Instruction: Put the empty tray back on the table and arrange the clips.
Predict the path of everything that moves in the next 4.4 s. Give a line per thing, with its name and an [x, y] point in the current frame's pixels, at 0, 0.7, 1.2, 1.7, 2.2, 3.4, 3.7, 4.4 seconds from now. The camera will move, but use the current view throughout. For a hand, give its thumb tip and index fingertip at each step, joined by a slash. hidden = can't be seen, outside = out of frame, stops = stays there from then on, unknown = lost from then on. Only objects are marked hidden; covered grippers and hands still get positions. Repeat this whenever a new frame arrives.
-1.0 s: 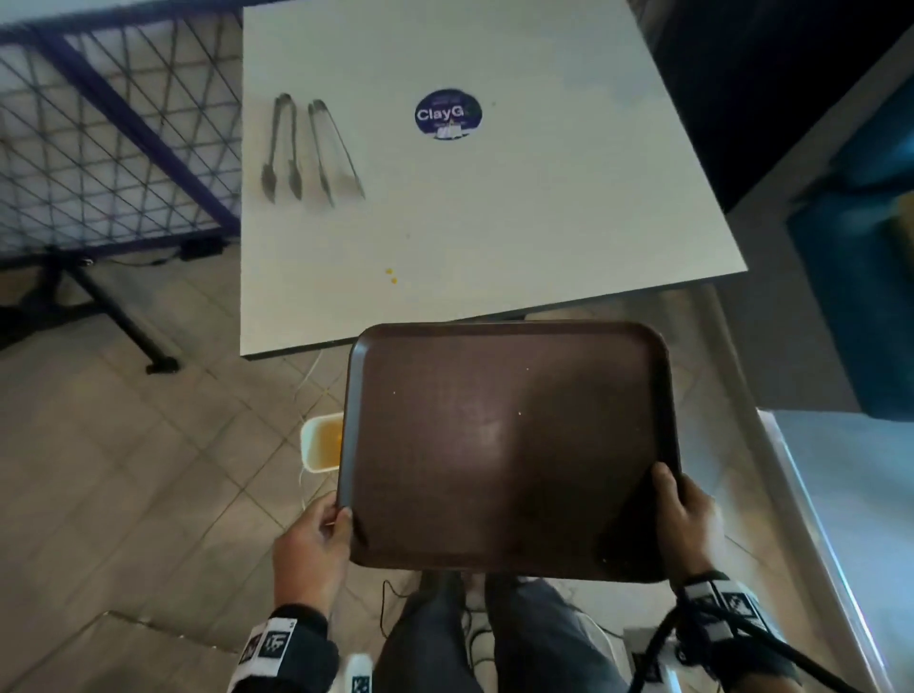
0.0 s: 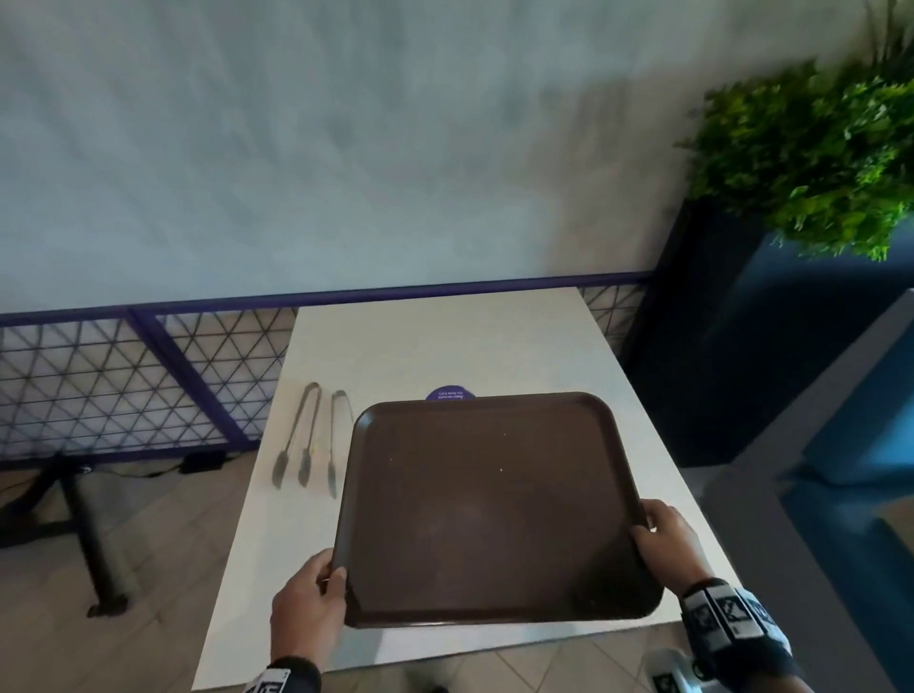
brown plastic tray: [493, 509] [482, 405] [477, 397] stops
metal tongs with broad flat tips: [299, 434] [299, 434] [299, 434] [299, 434] [303, 431] [435, 391] [443, 390] [447, 393]
slim metal tongs: [341, 443] [341, 443] [341, 443] [341, 443] [345, 440] [491, 395] stops
left hand: [340, 575]/[344, 559] [379, 444]/[375, 448] [384, 434]/[373, 438] [305, 419]/[296, 422] [287, 460]/[282, 445] [425, 417]/[422, 404] [437, 417]/[431, 404] [442, 422]/[435, 409]
right hand: [638, 535]/[629, 516] [582, 412]/[577, 407] [567, 402]/[565, 397] [479, 373]/[484, 372] [347, 446]/[358, 447] [508, 400]/[508, 397] stops

